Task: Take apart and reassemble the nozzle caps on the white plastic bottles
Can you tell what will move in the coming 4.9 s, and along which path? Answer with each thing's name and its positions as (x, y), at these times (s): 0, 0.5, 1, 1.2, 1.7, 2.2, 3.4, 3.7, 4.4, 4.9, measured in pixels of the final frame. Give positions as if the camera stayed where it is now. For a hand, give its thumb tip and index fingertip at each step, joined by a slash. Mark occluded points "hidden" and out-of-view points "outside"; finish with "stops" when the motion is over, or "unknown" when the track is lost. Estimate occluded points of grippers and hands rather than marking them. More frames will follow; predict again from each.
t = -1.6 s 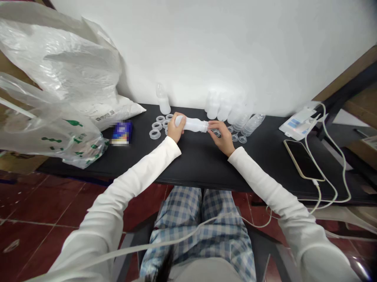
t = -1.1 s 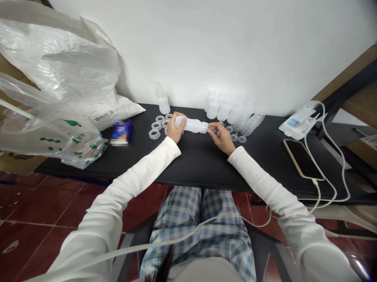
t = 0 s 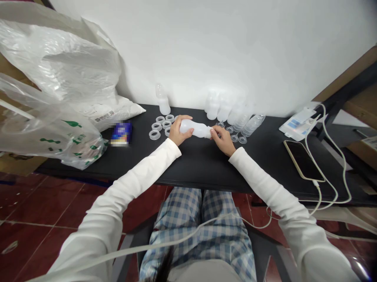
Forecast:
white plastic bottle: (194, 128) (197, 133) (187, 121) (187, 121) (188, 122) (193, 128) (176, 106) (179, 103) (174, 104) (175, 107)
clear nozzle with screw collar: (209, 132) (213, 134) (204, 121) (204, 122) (205, 123) (209, 132) (176, 91) (181, 92) (172, 94) (173, 95)
clear dome cover: (260, 119) (260, 119) (260, 117) (260, 116) (228, 126) (215, 133) (176, 84) (182, 87) (172, 90) (172, 90)
translucent screw ring: hidden hidden hidden hidden hidden hidden (183, 126) (183, 126) (183, 126) (194, 126)
left hand: (195, 129)/(191, 119) (199, 140)/(196, 125) (182, 117)/(181, 114) (182, 116)/(181, 114) (183, 116)/(183, 115) (189, 119)/(190, 122) (184, 108)/(174, 102) (182, 106)/(175, 99) (179, 110)/(173, 103) (198, 127)/(194, 123)
right hand: (210, 128)/(209, 136) (212, 128)/(215, 140) (253, 113)/(257, 109) (257, 110)/(260, 108) (221, 124)/(224, 119) (207, 134)/(215, 129) (214, 127)/(213, 128) (209, 136)/(212, 135) (213, 131)/(208, 131) (211, 130)/(208, 128)

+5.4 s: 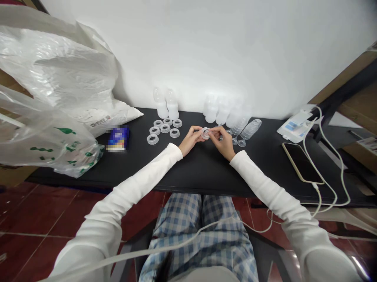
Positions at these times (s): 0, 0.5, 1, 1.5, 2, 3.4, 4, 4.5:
translucent screw ring: (204, 134) (205, 134) (203, 136) (204, 131) (203, 134) (218, 126) (213, 126) (207, 132)
clear silicone nozzle: (206, 133) (206, 133) (204, 136) (204, 132) (203, 135) (223, 127) (218, 127) (212, 132)
white plastic bottle: (211, 112) (211, 112) (211, 112) (211, 112) (211, 112) (212, 111) (197, 127) (193, 132)
left hand: (203, 128)/(201, 130) (207, 132)/(203, 131) (206, 132)/(202, 133) (205, 133)/(201, 129) (202, 137)/(198, 132) (215, 119)/(207, 113) (196, 129)/(187, 122) (186, 118)/(187, 128)
right hand: (208, 133)/(208, 131) (206, 132)/(208, 127) (203, 132)/(206, 134) (204, 132)/(206, 131) (201, 133)/(207, 135) (221, 125)/(223, 126) (216, 126)/(216, 122) (211, 136)/(208, 137)

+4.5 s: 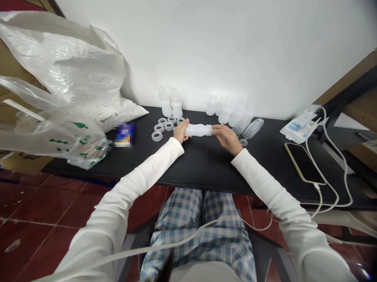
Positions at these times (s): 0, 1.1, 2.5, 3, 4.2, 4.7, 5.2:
translucent screw ring: (209, 130) (216, 131) (219, 126) (211, 118) (217, 134) (222, 138) (211, 115)
clear silicone nozzle: (214, 131) (220, 132) (224, 125) (217, 116) hidden hidden (216, 113)
white plastic bottle: (196, 130) (200, 128) (204, 128) (196, 121) (204, 134) (210, 139) (200, 120)
clear dome cover: (259, 123) (259, 123) (259, 123) (260, 121) (223, 134) (226, 138) (215, 114)
left hand: (190, 116)/(190, 126) (199, 128)/(195, 119) (201, 134)/(200, 133) (198, 128)/(192, 117) (204, 122)/(201, 133) (212, 145)/(209, 133) (201, 126)/(197, 117)
right hand: (214, 134)/(210, 136) (220, 127)/(217, 136) (232, 119)/(223, 126) (261, 112)/(260, 109) (221, 128)/(217, 131) (231, 123)/(226, 133) (227, 126)/(224, 120)

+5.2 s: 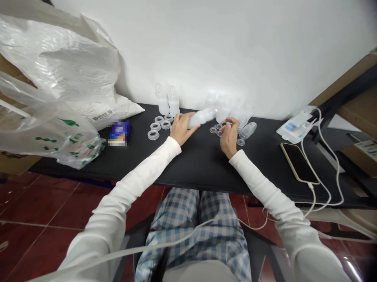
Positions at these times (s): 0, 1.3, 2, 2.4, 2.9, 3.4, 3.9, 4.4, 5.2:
translucent screw ring: (209, 114) (187, 99) stops
clear silicone nozzle: (214, 112) (187, 92) stops
white plastic bottle: (197, 119) (187, 107) stops
clear dome cover: (213, 113) (187, 92) stops
translucent screw ring: hidden hidden (201, 131) (199, 124) (205, 127) stops
right hand: (225, 125)/(222, 119) (213, 130)/(208, 128) (212, 127)/(210, 126) (211, 127)/(210, 125) (209, 128)/(208, 126) (210, 128)/(211, 127) (207, 129)/(209, 128) (205, 130)/(208, 131) (207, 129)/(206, 127)

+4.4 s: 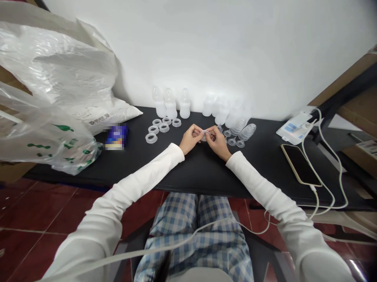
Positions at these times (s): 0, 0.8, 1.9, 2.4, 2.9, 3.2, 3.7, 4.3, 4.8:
clear silicone nozzle: (205, 135) (206, 132) (205, 132) (204, 134) (205, 133) (205, 132) (205, 133) (205, 134) (204, 125)
right hand: (204, 133)/(206, 133) (205, 131)/(205, 129) (206, 131)/(204, 128) (204, 131)/(204, 132) (203, 133)/(203, 130) (203, 133)/(204, 131) (204, 132)/(205, 131) (204, 132)/(204, 131) (205, 133)/(208, 123)

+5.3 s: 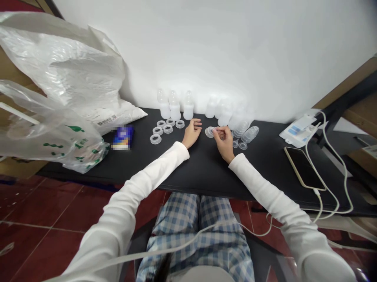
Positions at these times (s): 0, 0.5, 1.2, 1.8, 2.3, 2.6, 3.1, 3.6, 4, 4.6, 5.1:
translucent screw ring: (209, 132) (217, 133) (215, 128) (209, 132) (207, 132) (206, 132) (208, 135) (207, 132) (207, 133) (208, 135) (207, 136)
clear silicone nozzle: (214, 132) (222, 133) (220, 129) (214, 133) (212, 133) (212, 134) (213, 137) (211, 134) (211, 134) (212, 137) (212, 139)
white plastic bottle: (210, 109) (211, 109) (199, 127) (195, 129) stops
left hand: (200, 129)/(200, 121) (213, 115)/(208, 110) (195, 131)/(191, 121) (193, 121)/(186, 121) (191, 121)/(185, 121) (191, 121)/(185, 121) (194, 122)/(186, 121) (191, 120)/(185, 120) (192, 120)/(185, 120) (195, 122)/(187, 120) (197, 127)/(189, 119)
right hand: (213, 130)/(215, 131) (223, 130)/(223, 131) (221, 129)/(221, 127) (211, 134)/(217, 129) (209, 136)/(210, 132) (209, 137)/(209, 133) (211, 134)/(211, 129) (209, 136)/(210, 137) (206, 139)/(209, 130) (211, 135)/(209, 137) (204, 140)/(206, 132)

